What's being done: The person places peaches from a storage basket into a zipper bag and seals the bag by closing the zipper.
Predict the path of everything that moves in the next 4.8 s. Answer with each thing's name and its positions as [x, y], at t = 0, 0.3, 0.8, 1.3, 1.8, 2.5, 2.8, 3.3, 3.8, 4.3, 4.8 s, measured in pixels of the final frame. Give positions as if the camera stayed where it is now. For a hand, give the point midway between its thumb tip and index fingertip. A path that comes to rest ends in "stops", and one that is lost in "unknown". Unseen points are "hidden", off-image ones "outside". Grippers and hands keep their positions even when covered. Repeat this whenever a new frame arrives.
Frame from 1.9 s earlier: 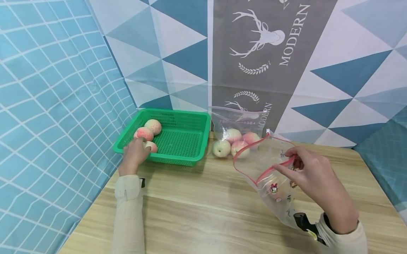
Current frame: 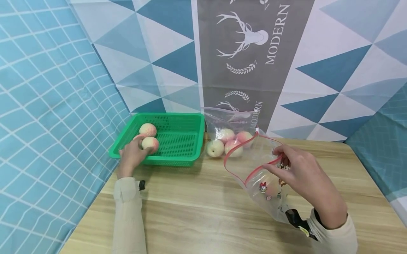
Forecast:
pale yellow peach with pink blush: [150, 145] [151, 142] [151, 139] [151, 139] [151, 139] [155, 135] [158, 135] [163, 133] [165, 133] [167, 132] [169, 132]
left hand: [144, 143] [145, 140] [144, 137] [145, 137] [147, 137] [151, 135] [152, 134] [157, 133] [160, 133] [163, 133] [166, 133]

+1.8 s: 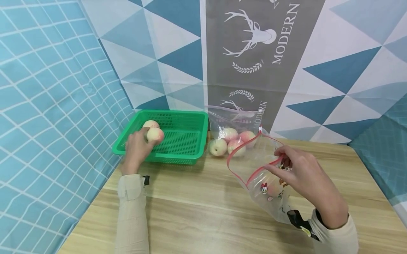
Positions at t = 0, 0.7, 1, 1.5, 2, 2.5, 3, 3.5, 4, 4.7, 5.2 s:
pale yellow peach with pink blush: [155, 136] [159, 132] [162, 132] [167, 131] [169, 131] [172, 130] [174, 130] [178, 130] [182, 132] [197, 142] [201, 145]
left hand: [151, 135] [155, 132] [157, 131] [162, 131] [164, 131] [167, 131] [171, 130] [174, 131] [179, 135] [194, 144] [199, 148]
right hand: [268, 164] [267, 164] [267, 164] [267, 163] [267, 163] [267, 163] [268, 163] [266, 163] [264, 164] [262, 166] [259, 169]

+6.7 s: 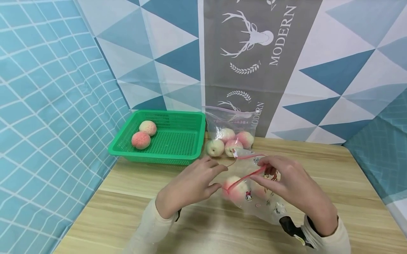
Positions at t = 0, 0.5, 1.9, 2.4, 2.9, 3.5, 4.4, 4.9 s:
pale yellow peach with pink blush: [236, 190] [255, 199] stops
left hand: [220, 179] [216, 179] [206, 164] [202, 163] [190, 156] [161, 142] [151, 144] [142, 140]
right hand: [254, 177] [259, 173] stops

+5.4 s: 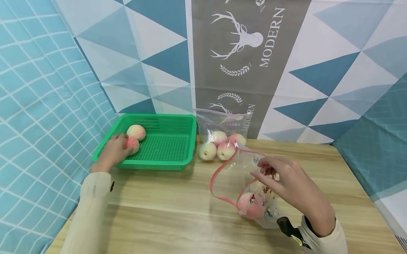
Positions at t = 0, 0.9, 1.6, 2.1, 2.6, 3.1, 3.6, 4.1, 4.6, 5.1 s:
pink peach: [130, 145] [134, 150] [135, 145] [133, 146] [134, 146] [139, 146] [139, 146] [137, 144] stops
left hand: [124, 142] [128, 145] [129, 141] [127, 142] [127, 143] [131, 142] stops

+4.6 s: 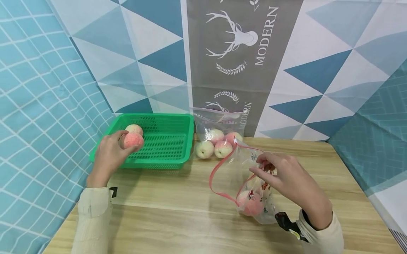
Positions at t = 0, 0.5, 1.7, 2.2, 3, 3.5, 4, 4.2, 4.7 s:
pink peach: [133, 142] [135, 141] [146, 140] [150, 142] [157, 147] [166, 150] [181, 148] [184, 147] [197, 156]
left hand: [127, 140] [130, 139] [142, 142] [146, 143] [152, 149] [161, 152] [178, 152] [181, 150] [197, 159]

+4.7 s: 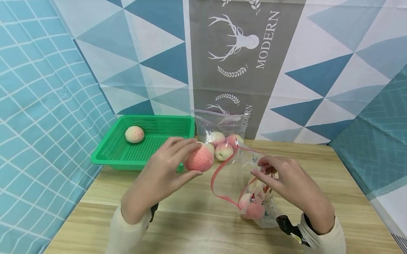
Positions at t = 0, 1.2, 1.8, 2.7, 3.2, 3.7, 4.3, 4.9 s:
clear zipper bag with red zipper and cartoon print: [247, 186] [248, 185] [249, 187] [248, 184] [249, 180] [247, 179] [242, 177] [237, 181]
pale yellow peach with pink blush: [251, 206] [252, 206] [255, 207] [257, 206] [254, 202] [254, 203] [243, 205] [240, 207]
pink peach: [198, 159] [226, 179] [226, 188] [238, 188] [238, 181] [239, 184] [235, 182] [224, 187]
left hand: [198, 162] [227, 184] [225, 190] [228, 191] [218, 195] [218, 190] [220, 179] [214, 175]
right hand: [252, 174] [255, 166] [254, 163] [255, 160] [264, 154] [265, 154] [264, 153] [256, 157]

